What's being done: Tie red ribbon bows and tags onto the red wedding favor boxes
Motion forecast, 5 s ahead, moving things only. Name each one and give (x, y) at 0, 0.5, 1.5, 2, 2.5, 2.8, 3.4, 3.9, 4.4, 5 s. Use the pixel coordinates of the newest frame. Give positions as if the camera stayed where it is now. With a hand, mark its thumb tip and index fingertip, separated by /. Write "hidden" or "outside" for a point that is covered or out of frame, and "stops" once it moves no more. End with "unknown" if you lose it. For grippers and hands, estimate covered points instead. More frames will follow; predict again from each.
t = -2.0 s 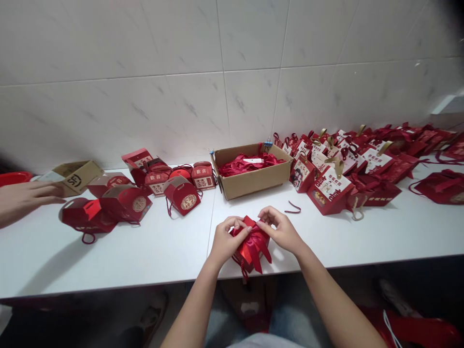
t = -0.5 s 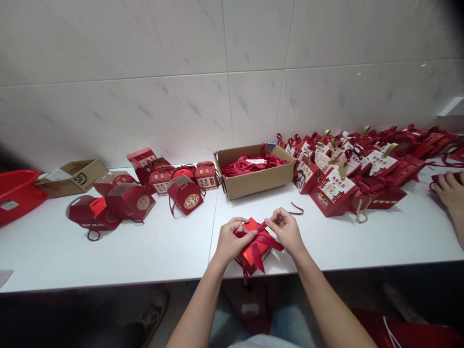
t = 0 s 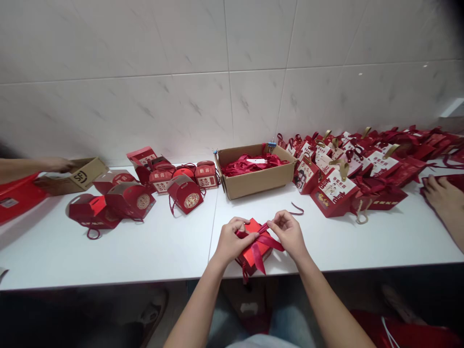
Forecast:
red favor box with ribbon bow: (256, 246) (261, 249) (279, 238) (341, 239) (396, 214) stops
small red favor box with cord handles: (207, 176) (207, 176) (206, 173) (206, 179) (205, 208) (233, 227) (249, 224) (250, 225) (253, 222) (253, 222)
red satin ribbon: hidden hidden hidden hidden hidden hidden hidden (280, 150) (278, 245) (294, 268)
left hand: (256, 234)/(239, 239) (249, 222)/(246, 222) (216, 185)/(197, 174) (204, 178)/(199, 178) (200, 212)/(194, 211) (220, 227)/(214, 224) (242, 238)/(234, 222) (240, 236)/(231, 221) (280, 278)/(284, 263) (293, 304)/(288, 321)
right hand: (266, 220)/(275, 223) (272, 272)/(265, 217) (278, 259)/(286, 215) (333, 248)/(363, 225) (377, 228)/(453, 233) (340, 219)/(356, 210) (259, 166)/(256, 163) (289, 151)/(292, 149) (286, 268)/(288, 257) (300, 216)/(304, 211)

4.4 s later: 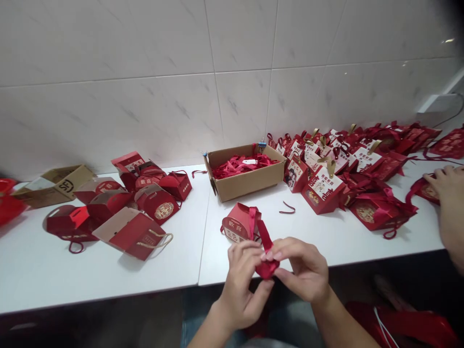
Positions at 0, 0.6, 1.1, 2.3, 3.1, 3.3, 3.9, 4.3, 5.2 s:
small red favor box with cord handles: (241, 225) (241, 225) (241, 225) (242, 226) (242, 240) (242, 240) (241, 241) stops
red satin ribbon: (265, 249) (284, 271) (271, 266) (287, 284) (277, 263) (275, 262) (266, 267) (257, 246) (257, 255)
left hand: (269, 283)/(273, 268) (285, 307)/(281, 325) (277, 300)/(284, 319) (254, 249)/(228, 228) (236, 235)/(242, 228) (238, 233)/(245, 226) (234, 226)/(236, 229) (221, 235)/(220, 232) (217, 236)/(212, 233)
right hand: (274, 273)/(273, 262) (288, 217)/(293, 212) (297, 217)/(297, 218) (316, 234)/(312, 237) (267, 231)/(271, 246) (263, 231)/(268, 246) (254, 220)/(251, 214) (242, 212)/(242, 219) (233, 231)/(235, 238)

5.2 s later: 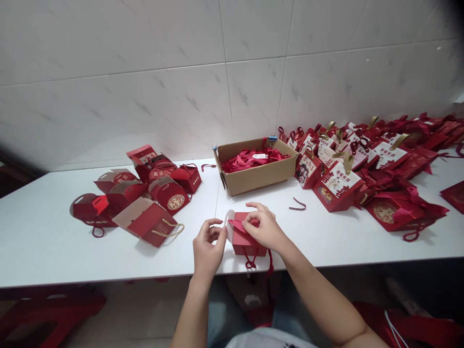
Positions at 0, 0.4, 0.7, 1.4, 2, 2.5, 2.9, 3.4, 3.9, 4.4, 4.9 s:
red satin ribbon: (267, 247) (267, 248) (267, 244) (248, 223) (250, 218) (249, 218) (249, 217) (249, 218) (257, 221) (259, 210) (258, 201)
left hand: (227, 227)/(222, 224) (228, 223)/(225, 221) (232, 214)/(229, 224) (183, 203)/(188, 205) (182, 211)/(183, 214) (176, 209)/(178, 214) (168, 208)/(172, 214) (192, 169)/(195, 179) (220, 153)/(217, 165) (234, 158)/(234, 164) (243, 146)/(241, 153)
right hand: (242, 223)/(245, 230) (239, 220)/(241, 227) (248, 212)/(247, 206) (280, 241)/(277, 237) (293, 226)/(290, 217) (306, 208)/(298, 219) (314, 205)/(308, 207) (301, 171)/(295, 169) (273, 167)/(269, 162) (252, 160)/(248, 159) (242, 164)/(240, 173)

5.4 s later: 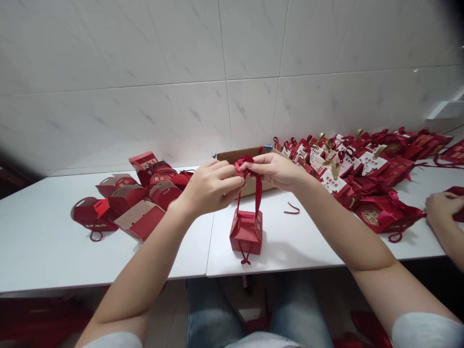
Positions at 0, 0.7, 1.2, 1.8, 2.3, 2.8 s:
red satin ribbon: (257, 195) (256, 189) (251, 177) (252, 204) (249, 220) (248, 221)
left hand: (243, 185)/(240, 189) (249, 173)/(254, 169) (245, 169)/(239, 157) (204, 215)/(198, 210) (192, 244)/(188, 242) (240, 227)/(238, 219)
right hand: (246, 166)/(239, 171) (251, 172)/(247, 181) (254, 171)/(253, 175) (289, 188)/(296, 191) (301, 214)/(307, 218) (260, 229)/(252, 205)

